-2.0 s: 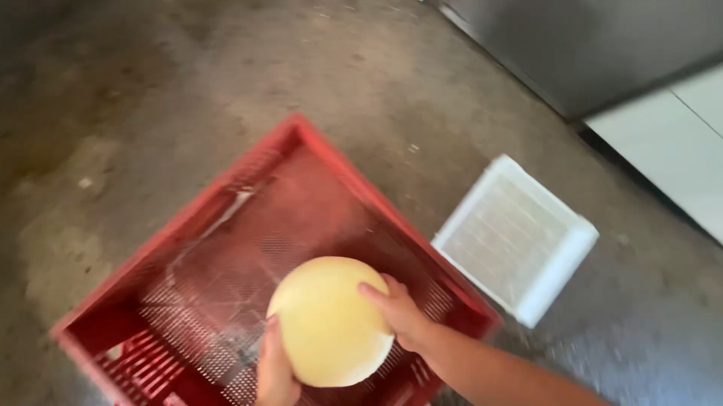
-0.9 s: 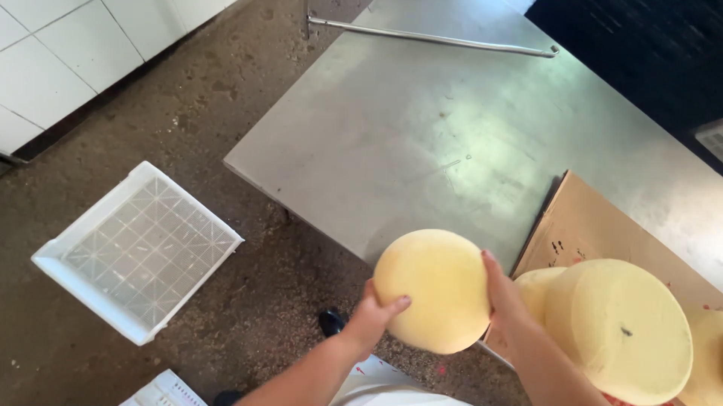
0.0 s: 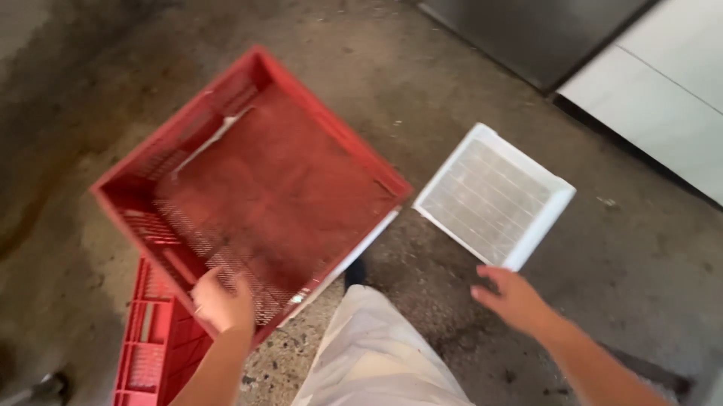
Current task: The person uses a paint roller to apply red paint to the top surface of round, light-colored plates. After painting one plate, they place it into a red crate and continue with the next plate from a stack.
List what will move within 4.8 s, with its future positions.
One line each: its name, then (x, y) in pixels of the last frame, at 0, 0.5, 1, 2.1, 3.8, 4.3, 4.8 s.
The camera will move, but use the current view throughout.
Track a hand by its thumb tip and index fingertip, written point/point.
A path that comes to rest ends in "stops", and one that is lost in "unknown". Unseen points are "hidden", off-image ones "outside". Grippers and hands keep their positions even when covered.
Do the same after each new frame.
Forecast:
red plastic crate: (254, 197) (261, 210) (335, 166) (491, 236) (496, 209) stops
left hand: (242, 277)/(225, 270) (180, 272)/(187, 280) (268, 188)/(275, 199) (464, 158)/(449, 176) (452, 249)/(445, 233) unknown
right hand: (475, 289)/(479, 269) (345, 143)/(357, 149) (500, 179)/(501, 184) (572, 286)/(568, 294) (500, 297)/(504, 299) (514, 341)/(512, 340) outside

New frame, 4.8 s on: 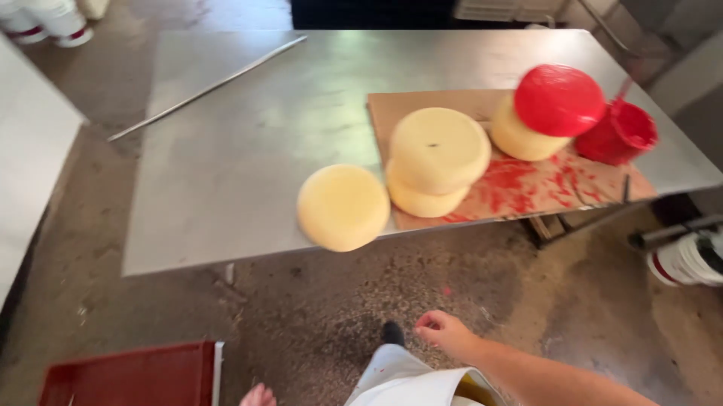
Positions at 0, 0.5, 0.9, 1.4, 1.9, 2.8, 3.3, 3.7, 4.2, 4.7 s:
red painted cheese wheel: (559, 100) (559, 100) (559, 100) (559, 100) (556, 100) (565, 98) (533, 73) (405, 182) (195, 385) outside
left hand: (259, 379)/(263, 377) (474, 177)/(486, 176) (518, 125)/(527, 144) (508, 116)/(519, 133) (510, 117)/(521, 129) (517, 99)/(529, 112) (505, 78)/(512, 92) (376, 259)/(385, 244) outside outside
right hand: (416, 331)/(419, 330) (572, 261)/(563, 263) (625, 199)/(601, 201) (626, 68)/(607, 82) (569, 45)/(544, 84) (590, 58)/(560, 92) (555, 17)/(525, 62) (403, 90)/(380, 138) (151, 290)/(176, 328) outside

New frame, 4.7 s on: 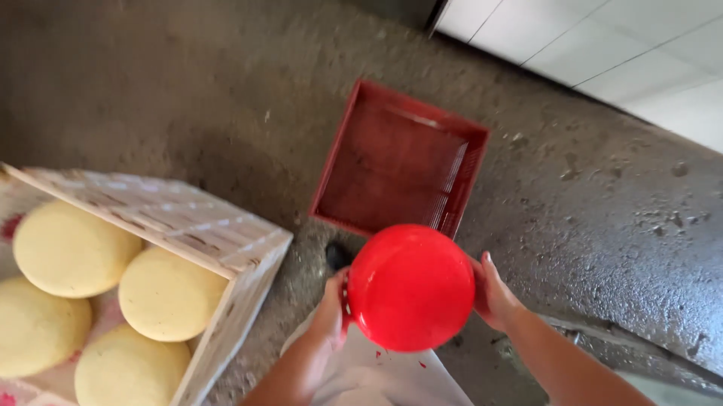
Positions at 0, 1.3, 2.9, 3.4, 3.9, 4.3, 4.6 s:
red painted cheese wheel: (411, 288) (365, 188) (357, 200) stops
left hand: (344, 275)/(361, 271) (333, 179)/(339, 189) unknown
right hand: (487, 251)/(448, 250) (392, 172)/(388, 182) (462, 307)/(456, 305) outside outside outside outside

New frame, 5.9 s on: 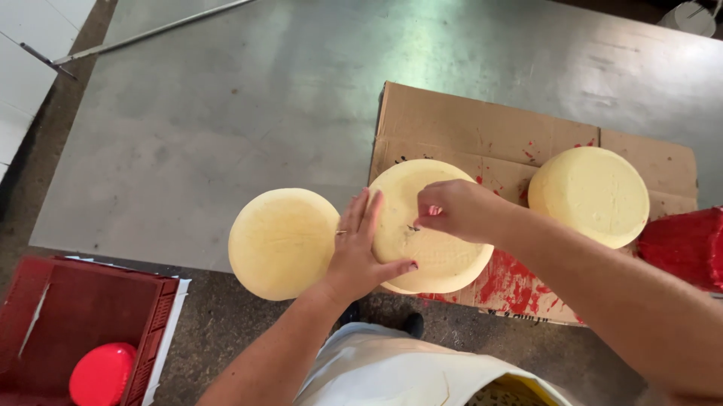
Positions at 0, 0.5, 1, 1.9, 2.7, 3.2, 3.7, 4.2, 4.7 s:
pale yellow cheese wheel with dark smudge: (429, 226) (429, 226) (429, 226) (444, 224) (637, 188) (631, 186) (650, 185) stops
small paint roller with black handle: (701, 308) (701, 308) (701, 308) (701, 308) (701, 308) (701, 308) (711, 306) outside outside
left hand: (415, 273)/(383, 199) (427, 262)/(408, 202) (407, 238)/(389, 221) (402, 192)/(400, 183) (617, 177)/(577, 162) (624, 171)/(577, 159) (649, 171)/(591, 160) (655, 174)/(599, 170) (615, 210)/(571, 204)
right hand: (421, 227)/(426, 223) (581, 355)/(575, 347) (585, 393)/(576, 383) (516, 225)/(491, 219) outside/(714, 184) (662, 319)/(680, 322) (686, 327)/(686, 321) outside outside

